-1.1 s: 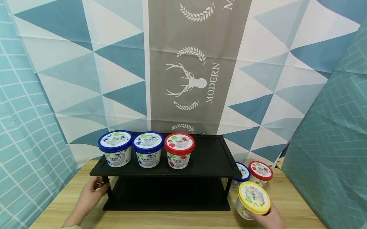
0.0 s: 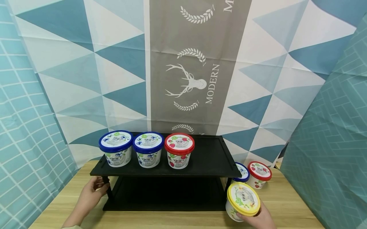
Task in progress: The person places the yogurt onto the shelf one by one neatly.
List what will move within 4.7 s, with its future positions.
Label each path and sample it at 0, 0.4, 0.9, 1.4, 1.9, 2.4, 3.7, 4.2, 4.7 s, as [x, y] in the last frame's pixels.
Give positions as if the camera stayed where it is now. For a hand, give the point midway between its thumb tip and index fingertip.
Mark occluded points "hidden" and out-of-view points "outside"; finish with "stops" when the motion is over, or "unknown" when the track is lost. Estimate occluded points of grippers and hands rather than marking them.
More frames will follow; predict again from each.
yogurt tub with yellow lid: [243, 202] [237, 201] [227, 199] [220, 197] [217, 196] [215, 195] [205, 195] [201, 194] [196, 194]
right hand: [240, 206] [235, 204] [226, 203] [218, 200] [215, 198] [213, 197] [203, 196] [198, 195] [193, 196]

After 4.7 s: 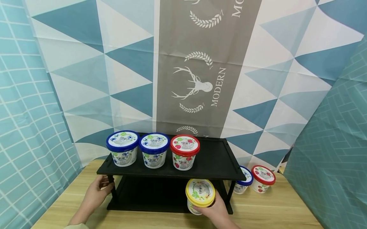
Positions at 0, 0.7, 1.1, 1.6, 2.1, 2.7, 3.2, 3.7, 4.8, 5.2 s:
yogurt tub with yellow lid: [200, 196] [195, 195] [192, 195] [190, 195] [186, 194] [184, 193] [180, 192] [177, 191] [167, 189] [164, 189]
right hand: [197, 197] [192, 197] [189, 196] [186, 195] [183, 193] [180, 193] [176, 191] [173, 190] [164, 188] [160, 187]

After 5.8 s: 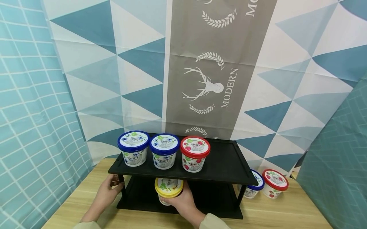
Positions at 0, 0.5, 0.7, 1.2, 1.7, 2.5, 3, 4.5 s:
yogurt tub with yellow lid: [169, 190] [166, 189] [165, 188] [163, 187] [160, 188] [154, 189] [151, 189] [144, 186]

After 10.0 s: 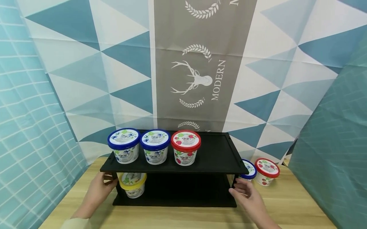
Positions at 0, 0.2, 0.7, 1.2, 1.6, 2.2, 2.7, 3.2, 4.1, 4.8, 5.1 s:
yogurt tub with blue lid: [246, 172] [246, 172] [246, 172] [246, 172] [246, 172] [246, 173] [246, 172] [249, 177] hidden [256, 187] [256, 189]
right hand: [231, 184] [248, 183] [258, 181] [254, 179] [247, 177] [243, 176] [244, 174] [249, 178] unknown

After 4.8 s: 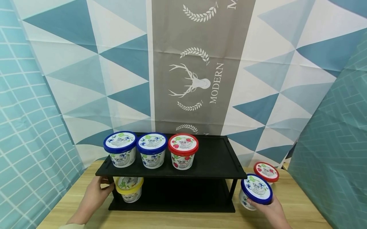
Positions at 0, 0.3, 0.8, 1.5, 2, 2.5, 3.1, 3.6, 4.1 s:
yogurt tub with blue lid: [255, 191] [255, 194] [254, 195] [250, 199] [246, 201] [242, 201] [235, 201] [230, 200] [226, 199]
right hand: [256, 195] [255, 196] [254, 197] [250, 202] [246, 205] [241, 206] [235, 204] [230, 203] [225, 202]

